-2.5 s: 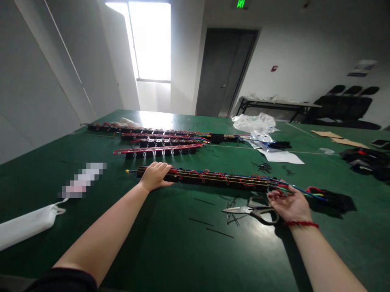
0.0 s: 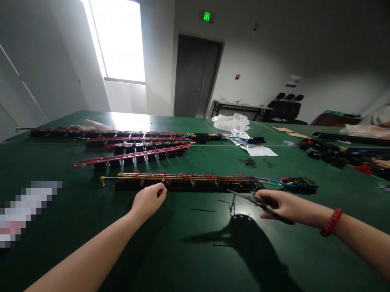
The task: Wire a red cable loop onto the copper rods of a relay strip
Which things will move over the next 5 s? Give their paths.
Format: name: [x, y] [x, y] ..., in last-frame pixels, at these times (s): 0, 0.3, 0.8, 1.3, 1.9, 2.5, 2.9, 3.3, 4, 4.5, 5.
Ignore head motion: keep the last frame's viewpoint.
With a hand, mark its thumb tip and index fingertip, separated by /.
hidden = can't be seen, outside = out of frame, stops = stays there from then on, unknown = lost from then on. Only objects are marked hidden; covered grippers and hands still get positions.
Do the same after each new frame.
relay strip with multicolored wires and connector: [195, 182] [195, 182] [195, 182] [195, 182] [195, 182] [191, 178] [193, 176] [190, 172] [162, 123] [153, 131] [152, 134]
black and gray scissors: [259, 202] [207, 191] [192, 183] [197, 180] [192, 208] stops
left hand: [165, 189]/[163, 196] [164, 189]/[164, 195] [164, 189]/[163, 195] [163, 191]/[161, 196] [165, 198]/[158, 204] [173, 193]/[166, 204] [173, 193]/[166, 203] [173, 194]/[167, 203] [173, 192]/[169, 201] [173, 195]/[171, 201] [175, 195]/[173, 200]
right hand: [262, 215]/[257, 209] [207, 199]/[214, 204] [190, 183]/[203, 192] [195, 190]/[207, 188] [218, 189]/[211, 174] [223, 182]/[213, 174] [224, 178]/[218, 170] [224, 172]/[219, 163] [194, 125]/[191, 116] [169, 128]/[170, 124] [171, 129]/[172, 128]

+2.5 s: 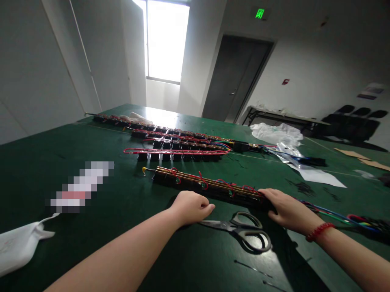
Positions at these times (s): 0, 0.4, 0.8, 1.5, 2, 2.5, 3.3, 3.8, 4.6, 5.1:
relay strip with multicolored wires and connector: [221, 189] [225, 188] [224, 183] [205, 126] [189, 132] [187, 135] [189, 137] stops
relay strip with tight red cable loop: [177, 154] [177, 154] [177, 154] [177, 154] [177, 154] [177, 154] [179, 151] [206, 164] [212, 173] [212, 173]
bunch of black cable tie offcuts: [290, 251] [290, 251] [290, 251] [290, 251] hidden hidden hidden hidden [282, 231] [289, 215]
left hand: [213, 205]/[203, 214] [213, 205]/[203, 214] [213, 206]/[204, 214] [213, 204]/[206, 212] [211, 207]/[206, 212] [212, 207]/[207, 211] [207, 203]/[198, 206] [207, 202]/[198, 206] [197, 186]/[184, 197] [196, 193]/[182, 201]
right hand: [271, 208]/[256, 193] [274, 204]/[266, 191] [277, 196]/[271, 184] [248, 134]/[245, 124] [208, 131]/[208, 128] [207, 133]/[208, 131] [199, 160]/[198, 151] [225, 175]/[221, 170] [274, 257]/[290, 219] [292, 253]/[292, 215]

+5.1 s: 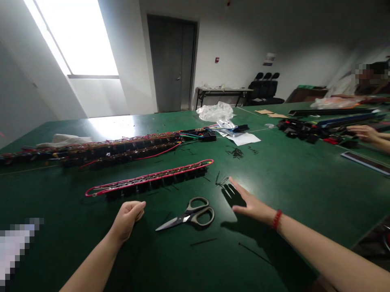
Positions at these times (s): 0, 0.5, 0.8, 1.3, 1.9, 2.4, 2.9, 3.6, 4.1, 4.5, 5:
relay strip with tight red cable loop: [156, 179] [156, 179] [156, 179] [156, 179] [156, 179] [156, 179] [156, 179] [155, 179] [161, 176] [166, 177] [168, 180]
bunch of black cable tie offcuts: [223, 183] [223, 182] hidden hidden hidden hidden hidden [217, 169] stops
left hand: [147, 203]/[135, 218] [146, 204]/[135, 220] [147, 204]/[137, 219] [144, 202]/[135, 217] [132, 197]/[121, 213] [116, 197]/[111, 214] [122, 197]/[118, 215] [173, 216]/[161, 226] stops
right hand: [229, 210]/[228, 180] [209, 196]/[222, 174] [205, 171]/[209, 164] [208, 171]/[211, 166] [209, 174]/[210, 169] [210, 172]/[214, 165] [208, 165]/[210, 161] [192, 174]/[186, 166] [191, 174]/[189, 168] [190, 173]/[192, 171] [190, 172]/[190, 165]

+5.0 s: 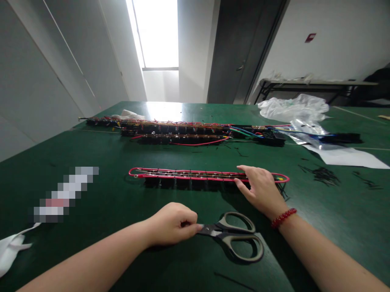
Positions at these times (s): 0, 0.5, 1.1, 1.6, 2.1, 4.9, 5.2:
black and gray scissors: [223, 232] [223, 232] [223, 232] [223, 232] [223, 232] [208, 260] [213, 267]
relay strip with tight red cable loop: [204, 178] [204, 179] [190, 155] [184, 155] stops
relay strip with loose red cable: [180, 140] [180, 140] [180, 140] [180, 140] [176, 136] outside outside
left hand: [200, 227]/[186, 231] [200, 228]/[187, 231] [200, 226]/[186, 227] [201, 222]/[186, 224] [200, 223]/[186, 225] [198, 246]/[198, 228] [196, 238]/[200, 230]
right hand: [235, 179]/[237, 169] [230, 184]/[230, 173] [211, 156]/[212, 150] [205, 141]/[204, 135] [205, 144]/[204, 139] unknown

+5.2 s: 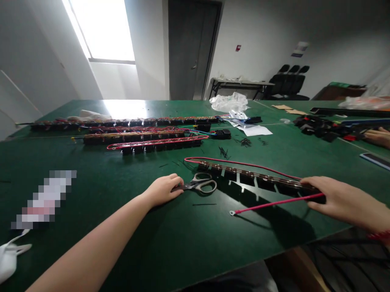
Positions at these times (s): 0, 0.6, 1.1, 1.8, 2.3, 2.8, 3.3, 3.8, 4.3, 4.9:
black and gray scissors: [192, 186] [198, 179] stops
relay strip with loose red cable: [259, 180] [252, 174] [245, 170] [245, 170] [238, 172] [223, 171] [224, 171] [219, 172] [218, 173] [231, 176]
left hand: [181, 191]/[183, 188] [181, 189]/[184, 186] [182, 190]/[186, 186] [182, 190]/[186, 186] [183, 190]/[187, 187] [184, 185]/[186, 184] [178, 179]/[175, 170] [182, 188]/[178, 179] [180, 185]/[175, 178] [158, 176]/[162, 168]

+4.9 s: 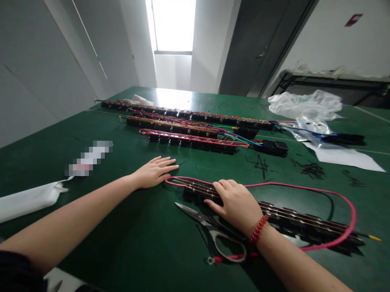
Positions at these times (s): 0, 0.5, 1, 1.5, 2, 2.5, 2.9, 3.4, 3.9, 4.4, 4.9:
black and gray scissors: [208, 224] [208, 224] [208, 224] [211, 218] [212, 218] [208, 218] [202, 196] [152, 148] stops
relay strip with loose red cable: [262, 215] [263, 212] [259, 208] [262, 207] [263, 208] [265, 210] [269, 211] [267, 211] [266, 207] stops
left hand: [170, 173]/[178, 166] [195, 163]/[202, 158] [189, 179]/[191, 182] [201, 219]/[207, 213] [202, 216]/[212, 207] [202, 216]/[205, 208] [188, 185]/[193, 189] [151, 143]/[151, 144] [190, 176]/[190, 174] [193, 201]/[206, 189] [198, 220]/[217, 205]
right hand: [206, 199]/[213, 189] [207, 200]/[213, 190] [207, 197]/[211, 184] [211, 193]/[212, 178] [214, 190]/[212, 177] [214, 189]/[213, 178] [214, 189]/[212, 178] [215, 188]/[213, 178] [220, 184]/[221, 176] [222, 182]/[220, 173] [227, 180]/[220, 171]

